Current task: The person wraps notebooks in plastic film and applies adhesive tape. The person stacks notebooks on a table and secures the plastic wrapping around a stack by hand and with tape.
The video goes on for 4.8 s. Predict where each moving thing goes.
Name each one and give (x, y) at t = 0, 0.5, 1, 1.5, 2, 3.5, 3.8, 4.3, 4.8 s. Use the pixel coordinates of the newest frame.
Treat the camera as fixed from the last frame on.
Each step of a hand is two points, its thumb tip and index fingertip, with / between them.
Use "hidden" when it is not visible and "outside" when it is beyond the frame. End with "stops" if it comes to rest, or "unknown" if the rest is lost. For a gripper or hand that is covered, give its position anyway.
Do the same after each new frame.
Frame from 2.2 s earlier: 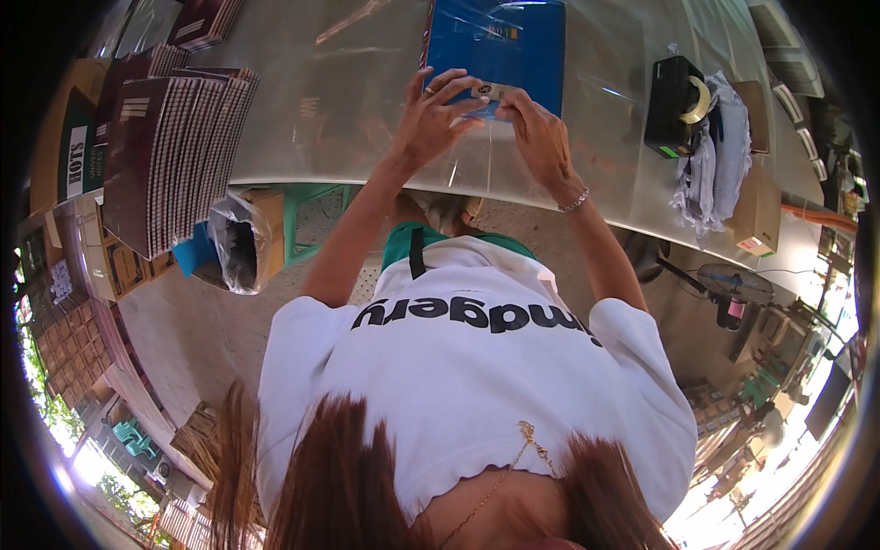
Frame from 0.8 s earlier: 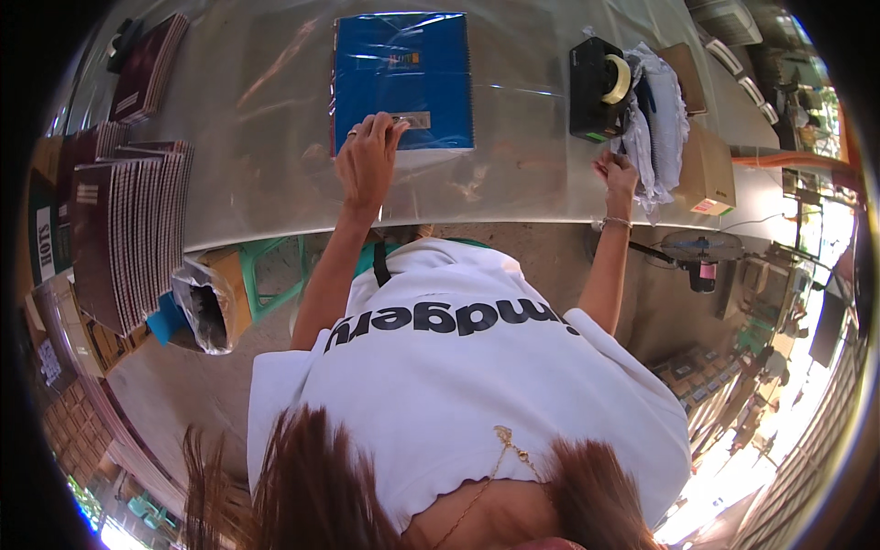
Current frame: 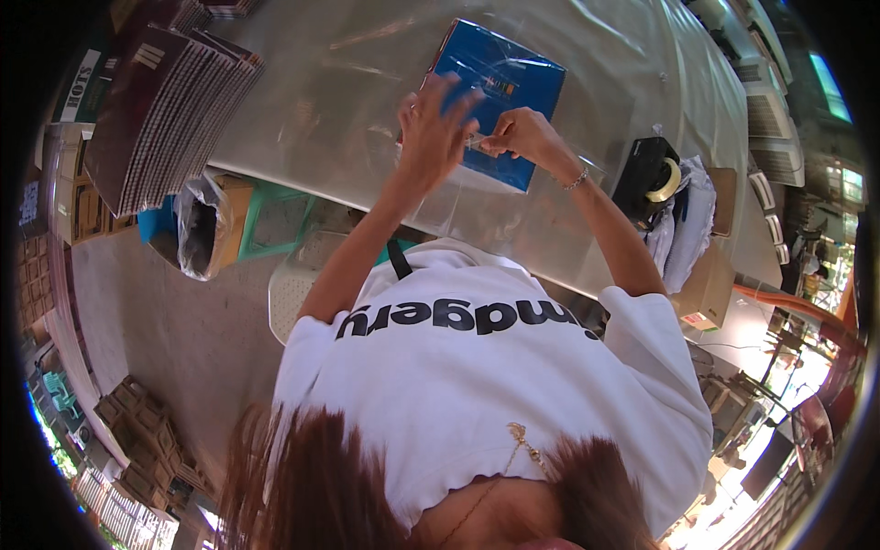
plastic-wrapped stack of blue and maroon notebooks: (492, 104) (484, 106) (475, 76) (101, 67) (103, 108) stops
stack of blue and maroon spiral notebooks: (228, 7) (228, 7) (228, 7) (228, 7) (228, 7) outside (451, 84) (510, 154) (497, 151)
left hand: (472, 142)/(472, 93) (406, 160)/(418, 158) (370, 146)/(448, 133) unknown
right hand: (485, 140)/(499, 142) (530, 39)/(534, 35) outside unknown

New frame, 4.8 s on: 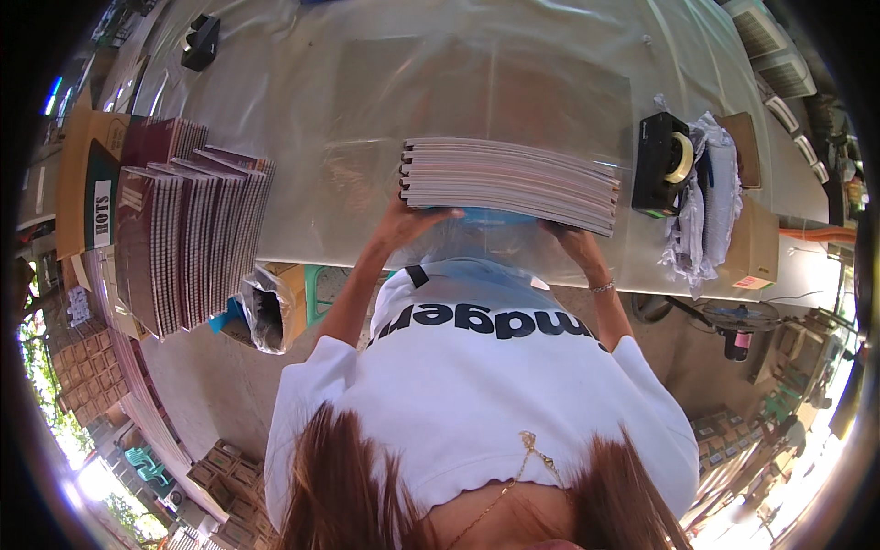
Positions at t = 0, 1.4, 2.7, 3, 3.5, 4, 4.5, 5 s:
stack of blue and maroon spiral notebooks: (509, 184) (485, 139) stops
clear plastic film sheet: (474, 144) (479, 177) (465, 183) (467, 176) (471, 168) (472, 162) (471, 153) (483, 142)
left hand: (459, 219)/(449, 181) (415, 132)/(391, 126) (328, 158)/(322, 156) (329, 159)/(323, 161) (337, 155)/(333, 155) (348, 139)/(347, 141) (371, 108)/(385, 95) (390, 108)/(393, 122)
right hand: (545, 221)/(544, 211) (572, 174)/(597, 164) (615, 211)/(617, 214) (611, 208)/(617, 213) (617, 181)/(621, 183) (611, 154)/(616, 150) (596, 141)/(592, 142) (616, 134)/(634, 128)

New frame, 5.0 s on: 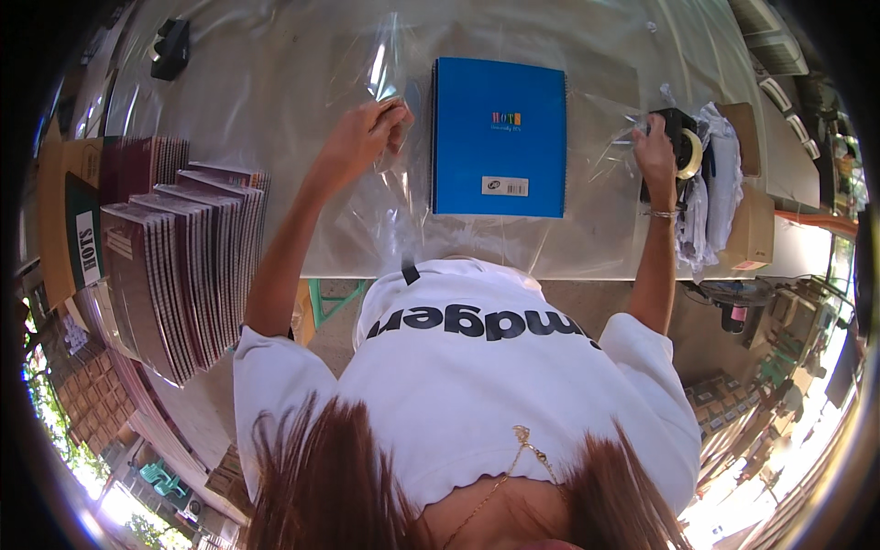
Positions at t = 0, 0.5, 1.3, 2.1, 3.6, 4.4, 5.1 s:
left hand: (398, 113)/(400, 126) (398, 113)/(400, 126) (402, 106)/(409, 122) (495, 129)/(496, 133) (510, 168)/(508, 91) unknown
right hand: (624, 126)/(641, 120) (616, 140)/(624, 132) (608, 127)/(603, 132) (518, 116)/(517, 132) (517, 149)/(509, 115) (680, 183)/(682, 184) (667, 217)/(666, 220)

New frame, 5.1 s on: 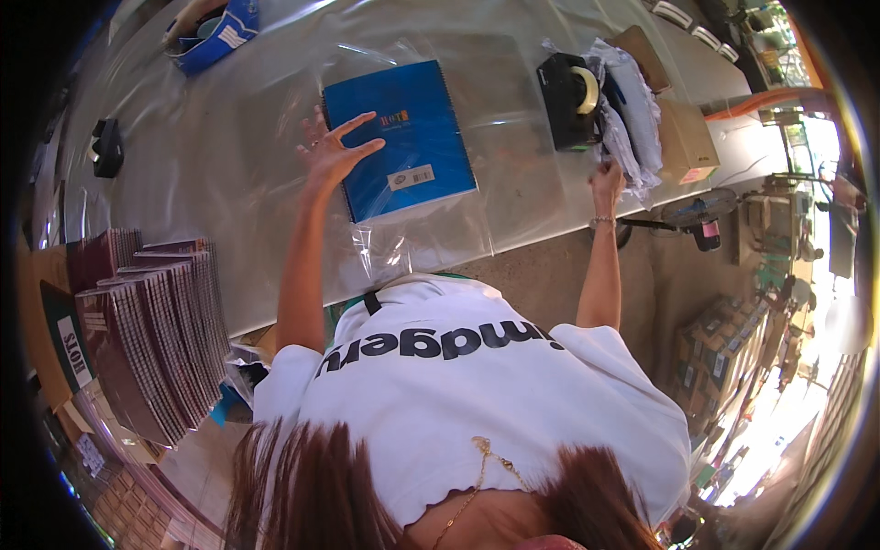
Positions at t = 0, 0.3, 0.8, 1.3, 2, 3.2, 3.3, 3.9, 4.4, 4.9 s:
left hand: (385, 147)/(368, 116) (388, 148)/(371, 116) (387, 153)/(372, 119) (337, 65)/(321, 45) (339, 100)/(309, 82) (352, 93)/(350, 95) (351, 92)/(348, 93) (434, 84)/(404, 78) (429, 85)/(408, 83) (381, 80)/(363, 64)
right hand: (595, 163)/(595, 167) (482, 129)/(485, 129) (374, 134)/(393, 127) (416, 39)/(424, 26) (430, 71)/(455, 46) (407, 69)/(414, 80) (407, 73)/(416, 81) (406, 67)/(411, 68) (372, 52)/(373, 57) (378, 61)/(381, 66)

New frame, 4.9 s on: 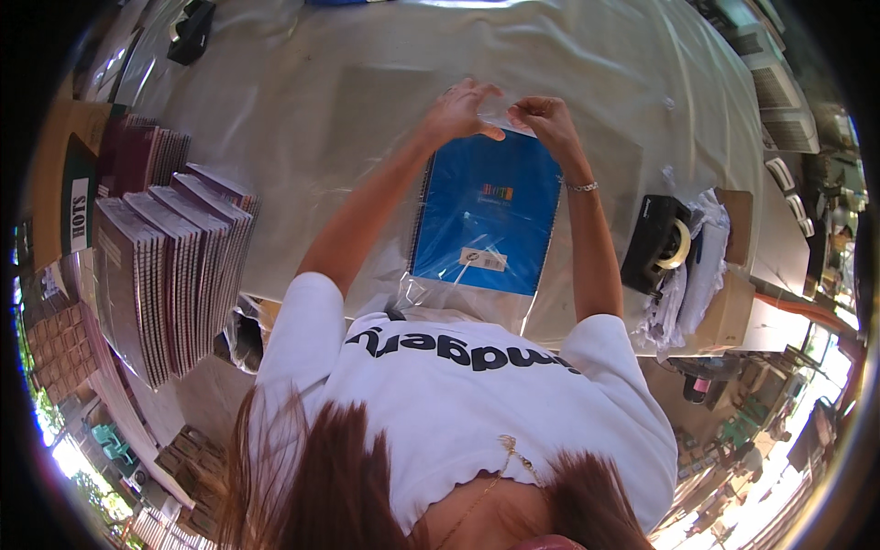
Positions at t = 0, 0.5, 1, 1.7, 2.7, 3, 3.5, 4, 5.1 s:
left hand: (504, 129)/(493, 98) (505, 139)/(499, 131) (499, 130)/(496, 128) (466, 148)/(504, 132) (487, 160)/(513, 137) (487, 166)/(514, 144) (500, 127)/(498, 97) (436, 299)/(448, 267) (425, 266)/(462, 237)
right hand: (511, 109)/(511, 114) (528, 149)/(524, 141) (665, 249)/(671, 240) (670, 285)/(663, 281) (626, 268)/(620, 269) (536, 150)/(535, 161) (515, 149)/(537, 166) (502, 314)/(512, 289) (510, 291)/(511, 249)

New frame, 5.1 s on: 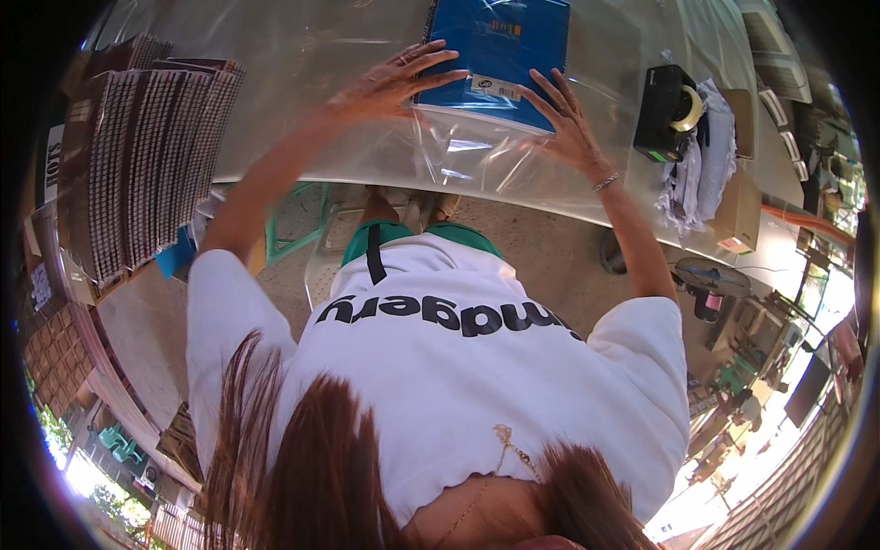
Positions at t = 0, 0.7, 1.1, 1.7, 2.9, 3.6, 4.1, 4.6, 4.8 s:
clear plastic film sheet: (491, 80) (488, 82) (487, 79) (484, 78) (490, 57) stops
left hand: (424, 122)/(467, 75) (442, 113)/(445, 62) (442, 125)/(481, 118) (435, 151)/(468, 125) (470, 117)/(479, 100) (473, 106)/(470, 102) (485, 90)/(481, 88) (484, 88)/(470, 74) (481, 84)/(453, 30)
right hand: (521, 148)/(521, 88) (520, 131)/(525, 92) (518, 146)/(502, 125) (484, 175)/(473, 150) (497, 119)/(507, 90) (581, 114)/(590, 106) (674, 146)/(671, 145) (643, 174)/(642, 174) (584, 120)/(582, 121)

